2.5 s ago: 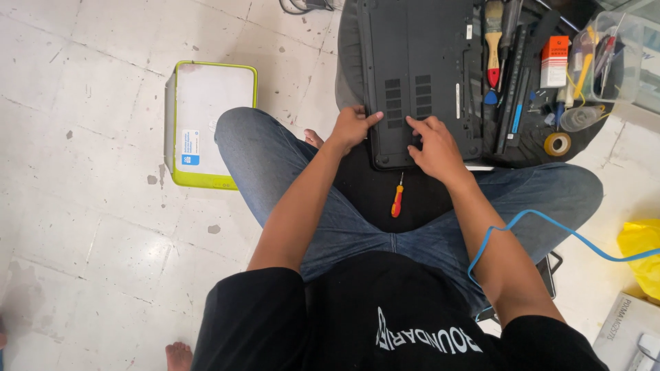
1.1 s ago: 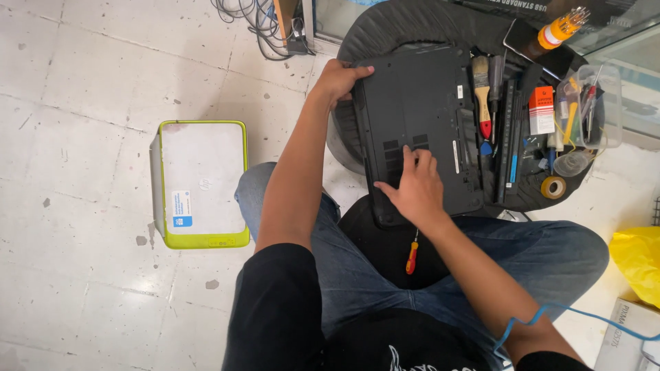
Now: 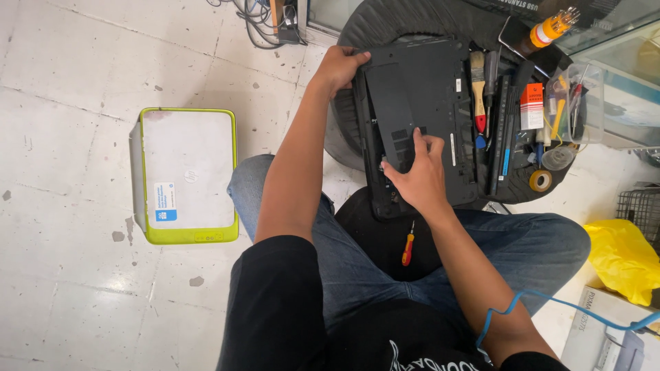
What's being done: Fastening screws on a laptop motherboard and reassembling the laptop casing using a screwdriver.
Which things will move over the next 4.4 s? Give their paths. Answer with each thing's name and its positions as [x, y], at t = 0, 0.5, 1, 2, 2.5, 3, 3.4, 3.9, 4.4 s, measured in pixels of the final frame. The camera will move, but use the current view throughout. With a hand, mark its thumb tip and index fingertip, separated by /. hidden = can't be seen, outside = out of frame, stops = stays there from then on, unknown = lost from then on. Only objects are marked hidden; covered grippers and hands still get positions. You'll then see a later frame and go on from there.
black vented access panel: [394, 120] [389, 130] [387, 128] [388, 131] [387, 129] [388, 127] [403, 135] stops
left hand: [369, 52]/[356, 52] [377, 67]/[365, 56] [370, 66]/[355, 40] [371, 75]/[362, 45] [371, 73]/[361, 43] [373, 73]/[361, 48] [375, 82]/[359, 51] stops
right hand: [384, 165]/[419, 130] [379, 162]/[412, 131] [382, 174]/[409, 133] [398, 196]/[383, 167] [391, 183]/[378, 150] [375, 167]/[370, 140] [409, 178]/[408, 163] [408, 263]/[411, 251] [422, 229]/[425, 225]

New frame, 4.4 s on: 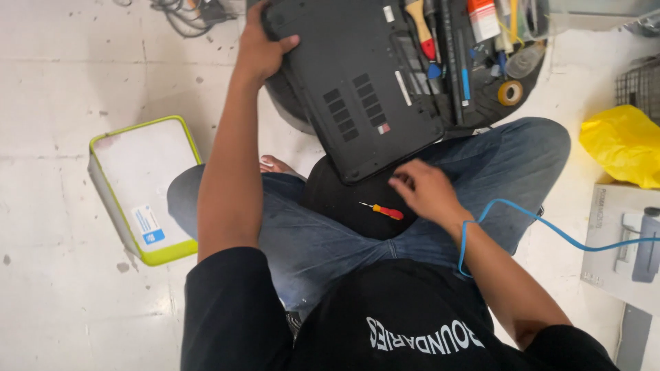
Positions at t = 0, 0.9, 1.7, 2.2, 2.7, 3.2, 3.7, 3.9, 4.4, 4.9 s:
black laptop base: [353, 80] [354, 69] [289, 105] [284, 102] [303, 83] [323, 76] [328, 76] [324, 80] [254, 111] [248, 145]
long black laptop battery with blue label: [457, 60] [457, 60] [457, 60] [457, 60] [457, 60] [458, 47] [456, 40] [424, 46] [403, 72] [406, 74]
left hand: [296, 39]/[268, 3] [270, 25]/[249, 5] [214, 7]/[242, 25] [214, 8]/outside outside/[249, 1] outside/[241, 7] outside/[241, 7] outside/[238, 8] [211, 36]/[224, 14] [227, 47]/[235, 31]
right hand: [392, 183]/[395, 177] [430, 135]/[450, 119] [406, 221]/[402, 169] [413, 161]/[409, 161] [382, 214]/[386, 196] [444, 105]/[487, 70] [449, 92]/[482, 59] [424, 98]/[451, 64] [410, 106]/[430, 74] [370, 156]/[371, 143]

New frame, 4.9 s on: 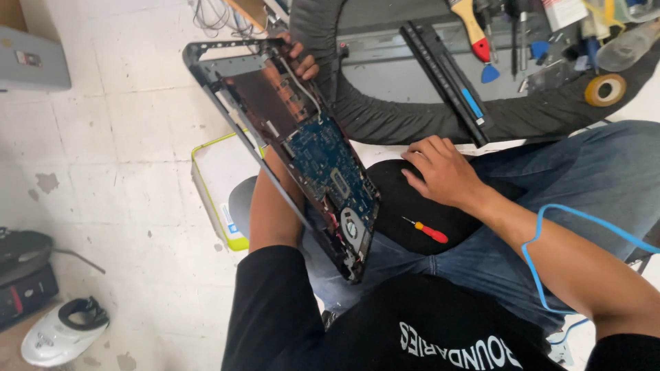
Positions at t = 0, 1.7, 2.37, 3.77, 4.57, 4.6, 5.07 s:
black laptop base: [299, 155] [305, 126] [362, 87] [379, 98] [381, 97] [380, 101] [376, 102]
clear-handled precision screwdriver: hidden hidden hidden [398, 172] [400, 160] [401, 161] [419, 148]
left hand: [279, 69]/[286, 52] [259, 41]/[286, 44] [252, 41]/[271, 44] [304, 52]/[298, 57] [320, 49]/[292, 46] [326, 46]/[286, 41] [377, 154]/[333, 152]
right hand: [404, 171]/[406, 157] outside outside [380, 180]/[396, 157] [388, 178]/[394, 150] [390, 178]/[395, 151] [427, 166]/[415, 142]

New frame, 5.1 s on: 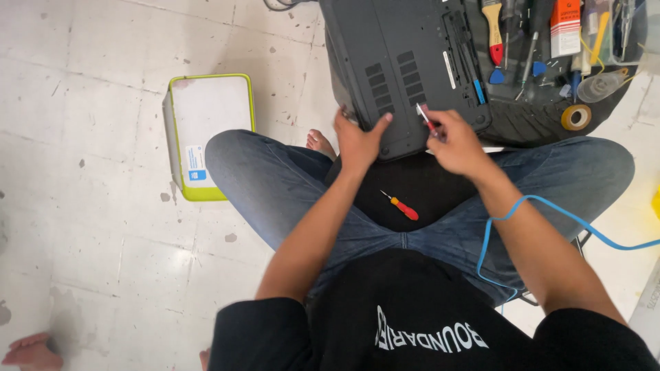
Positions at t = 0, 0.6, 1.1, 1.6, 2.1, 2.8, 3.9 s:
clear-handled precision screwdriver: [428, 122] [451, 114] [430, 116] [430, 120] [419, 133] stops
left hand: [391, 114]/[344, 105] [406, 131]/[377, 124] [404, 130]/[375, 123] [409, 137]/[357, 116] [407, 135]/[360, 117] [409, 137]/[374, 124] [409, 138]/[374, 126]
right hand: [431, 140]/[426, 115] [444, 118]/[457, 100] [423, 120]/[433, 102] [422, 121]/[433, 105] [422, 130]/[414, 114] [409, 136]/[422, 131] [413, 131]/[425, 129]

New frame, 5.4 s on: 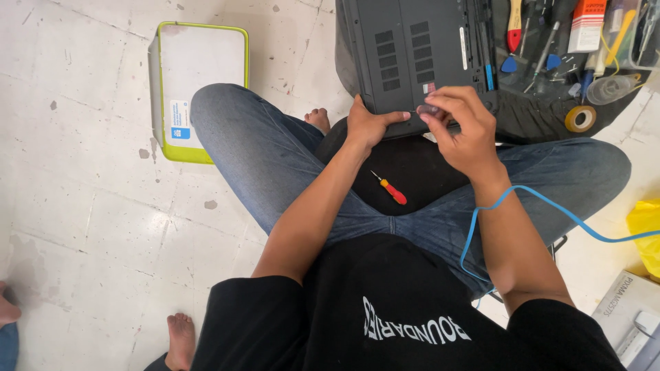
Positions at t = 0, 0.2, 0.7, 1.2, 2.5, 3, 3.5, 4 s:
left hand: [412, 115]/[378, 99] [413, 115]/[377, 99] [413, 115]/[378, 98] [391, 113]/[376, 96] [378, 84]/[359, 88] [385, 72]/[365, 74] [378, 73]/[364, 68] [378, 74]/[355, 70]

